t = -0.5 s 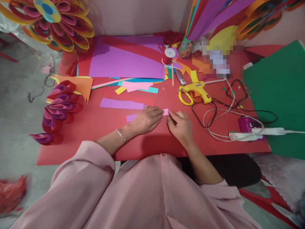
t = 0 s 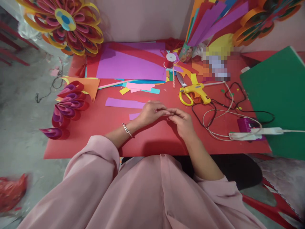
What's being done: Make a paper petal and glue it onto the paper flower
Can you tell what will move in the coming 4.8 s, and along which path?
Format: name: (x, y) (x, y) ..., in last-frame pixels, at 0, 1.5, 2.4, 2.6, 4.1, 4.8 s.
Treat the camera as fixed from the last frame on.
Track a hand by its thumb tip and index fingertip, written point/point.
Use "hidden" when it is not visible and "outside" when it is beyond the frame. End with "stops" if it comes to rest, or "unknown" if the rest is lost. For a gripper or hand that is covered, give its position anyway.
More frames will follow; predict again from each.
left hand: (171, 111)/(166, 113) (165, 94)/(166, 96) (169, 96)/(164, 101) (170, 96)/(166, 100) (154, 90)/(152, 93) (142, 119)/(139, 114)
right hand: (169, 117)/(166, 111) (176, 102)/(168, 95) (175, 104)/(166, 97) (175, 103)/(167, 96) (169, 98)/(168, 97) (167, 115)/(166, 108)

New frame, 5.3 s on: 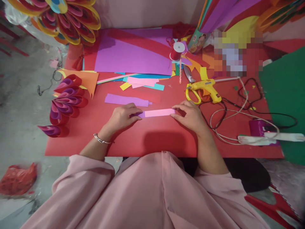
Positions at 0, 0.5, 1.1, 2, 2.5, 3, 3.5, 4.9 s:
pink and purple layered paper strip: (154, 113) (155, 114) (155, 113) (154, 113) (154, 113) (159, 114) (161, 113) (164, 111)
left hand: (141, 116)/(141, 113) (142, 116)/(141, 113) (143, 117)/(141, 113) (142, 116)/(141, 112) (144, 116)/(143, 114) (165, 114)/(162, 115) (165, 114)/(164, 115) (167, 117)/(166, 110)
right hand: (171, 113)/(171, 109) (176, 112)/(174, 105) (180, 113)/(178, 102) (172, 111)/(170, 111) (172, 111)/(170, 112) (172, 112)/(169, 113) (176, 114)/(172, 106) (183, 115)/(183, 102)

